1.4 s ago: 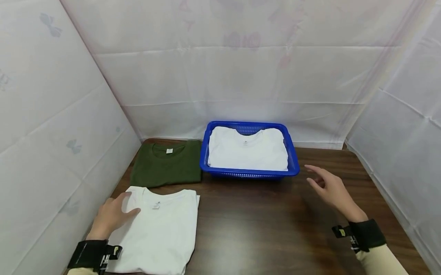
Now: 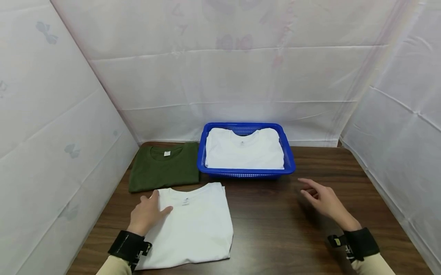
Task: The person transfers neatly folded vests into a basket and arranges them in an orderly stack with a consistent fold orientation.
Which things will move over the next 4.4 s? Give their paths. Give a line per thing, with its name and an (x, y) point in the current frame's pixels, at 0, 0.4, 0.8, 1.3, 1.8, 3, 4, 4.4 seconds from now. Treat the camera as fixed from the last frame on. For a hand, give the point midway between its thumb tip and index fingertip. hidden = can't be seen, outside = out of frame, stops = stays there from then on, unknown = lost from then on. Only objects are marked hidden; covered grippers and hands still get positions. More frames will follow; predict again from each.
folded white vest: (189, 225) (203, 222) (217, 219) (231, 218) (243, 217) (246, 217) stops
left hand: (156, 201) (169, 197) (183, 193) (196, 191) (210, 191) (219, 194) (210, 197) (209, 198)
right hand: (296, 187) (296, 189) (295, 191) (295, 195) (290, 198) (261, 199) (264, 199) (268, 200)

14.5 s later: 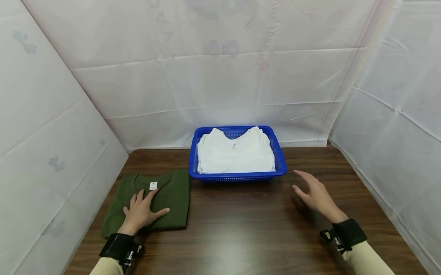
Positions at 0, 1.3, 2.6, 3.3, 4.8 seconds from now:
folded dark green vest: (148, 203) (149, 219) (188, 227) (223, 227) (247, 226)
left hand: (157, 200) (148, 203) (155, 205) (187, 204) (206, 196)
right hand: (290, 180) (287, 183) (285, 188) (279, 194) (266, 191)

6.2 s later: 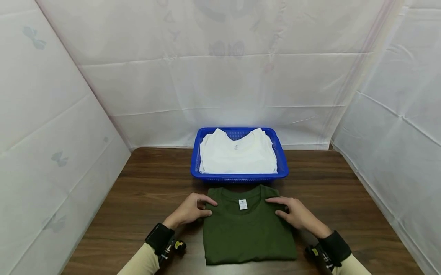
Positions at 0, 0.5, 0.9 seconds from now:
folded dark green vest: (248, 226) (247, 224) (246, 209)
left hand: (209, 210) (206, 210) (203, 200)
right hand: (266, 208) (269, 207) (274, 200)

